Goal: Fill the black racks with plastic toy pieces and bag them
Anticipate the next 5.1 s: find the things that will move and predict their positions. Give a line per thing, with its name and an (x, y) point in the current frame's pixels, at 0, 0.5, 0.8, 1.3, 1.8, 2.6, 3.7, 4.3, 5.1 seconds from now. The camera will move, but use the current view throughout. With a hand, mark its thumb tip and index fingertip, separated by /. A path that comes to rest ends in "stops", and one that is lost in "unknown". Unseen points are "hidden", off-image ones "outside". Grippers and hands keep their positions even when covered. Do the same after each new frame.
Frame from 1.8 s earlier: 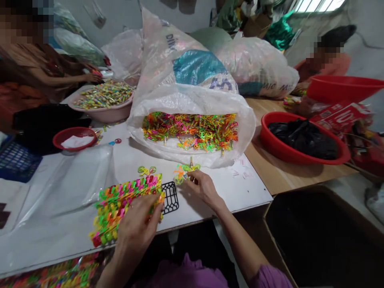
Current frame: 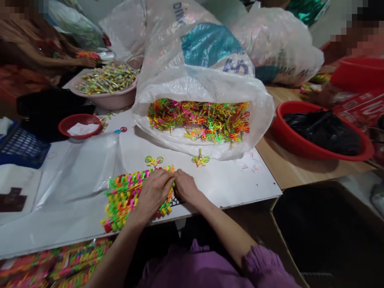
yellow toy bicycle: (200, 160) (199, 159) (195, 166) (194, 168) (179, 185) (171, 184) hidden hidden hidden
pink and orange toy bicycle: hidden hidden hidden hidden hidden hidden (200, 166) (193, 166) (175, 166)
left hand: (174, 177)/(176, 176) (174, 177)/(174, 177) (172, 172)/(172, 172) (173, 171)/(173, 172) (173, 194)/(176, 187) (174, 199)/(179, 190) (171, 197)/(172, 190) (175, 202)/(178, 198) (180, 176)/(180, 172)
right hand: (176, 179)/(172, 178) (204, 152)/(200, 152) (208, 166)/(206, 164) (196, 170)/(198, 169) (179, 192)/(179, 190) (179, 195)/(175, 193) (211, 174)/(207, 170) (196, 174)/(197, 173) (179, 177)/(176, 175)

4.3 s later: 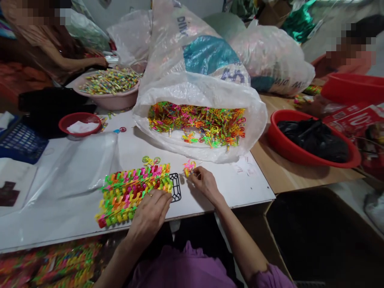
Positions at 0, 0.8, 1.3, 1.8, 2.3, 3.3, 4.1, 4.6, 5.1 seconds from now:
pink and orange toy bicycle: (190, 167) (172, 167) (172, 166) hidden hidden hidden hidden hidden hidden
green toy bicycle with red wheel: hidden (190, 136) (190, 136) (190, 136) (205, 152) (206, 150) (209, 154) stops
green toy bicycle: hidden hidden hidden hidden hidden hidden (192, 173) (189, 170) (188, 184)
left hand: (170, 201)/(174, 197) (176, 176)/(177, 172) (173, 174)/(177, 173) (173, 175)/(176, 172) (175, 173)/(177, 171) (175, 176)/(178, 175) (176, 173)/(176, 175) (174, 171)/(175, 170) (174, 197)/(178, 192)
right hand: (192, 176)/(193, 175) (176, 178)/(172, 176) (176, 178)/(174, 177) (197, 143)/(193, 140) (204, 158)/(203, 151) (203, 156)/(200, 155) (198, 183)/(193, 183) (191, 178)/(195, 178) (182, 189)/(181, 189)

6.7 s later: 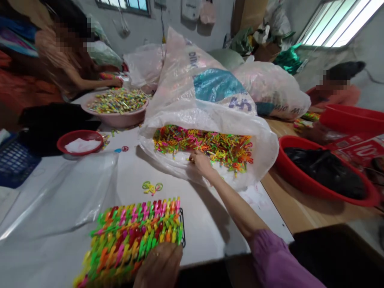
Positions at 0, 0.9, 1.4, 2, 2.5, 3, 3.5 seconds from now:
orange and yellow toy bicycle: (193, 157) (197, 210) (181, 198) hidden hidden hidden hidden
green and yellow toy bicycle: hidden hidden hidden hidden (199, 175) (203, 203) (200, 203)
left hand: (173, 261)/(183, 250) (186, 215)/(188, 211) (188, 213)/(189, 212) unknown
right hand: (193, 164)/(191, 163) (189, 214)/(187, 215) (182, 213)/(179, 211) (207, 161)/(208, 157) (198, 182)/(196, 179) (208, 208)/(210, 205) (204, 211)/(206, 211)

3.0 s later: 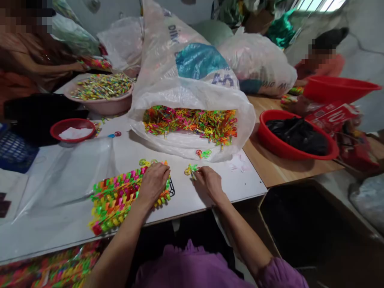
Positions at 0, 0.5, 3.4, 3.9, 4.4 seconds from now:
clear plastic bag: hidden hidden (133, 126) (122, 149) (112, 171)
left hand: (169, 171)/(170, 172) (170, 174)/(171, 171) (132, 130)/(129, 132) unknown
right hand: (195, 173)/(198, 172) (193, 176)/(194, 176) (140, 140)/(145, 133) unknown

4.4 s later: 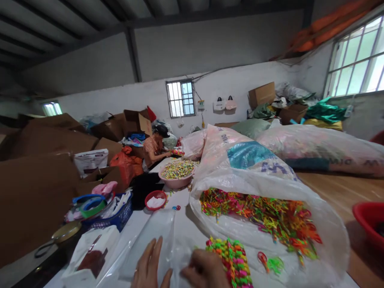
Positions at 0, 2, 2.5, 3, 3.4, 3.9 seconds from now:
black rack of colorful toys: (230, 262) outside outside outside outside outside
clear plastic bag: (183, 256) outside outside outside outside outside
left hand: (164, 267)/(166, 245) outside/(219, 287) outside outside outside outside
right hand: (185, 271)/(190, 276) outside outside outside outside outside

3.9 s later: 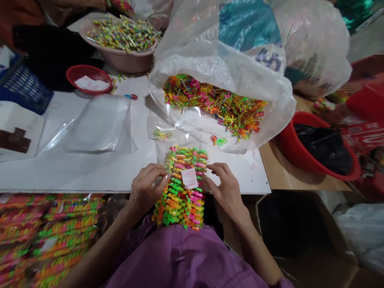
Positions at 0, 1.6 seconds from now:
clear plastic bag: (181, 164) (257, 165)

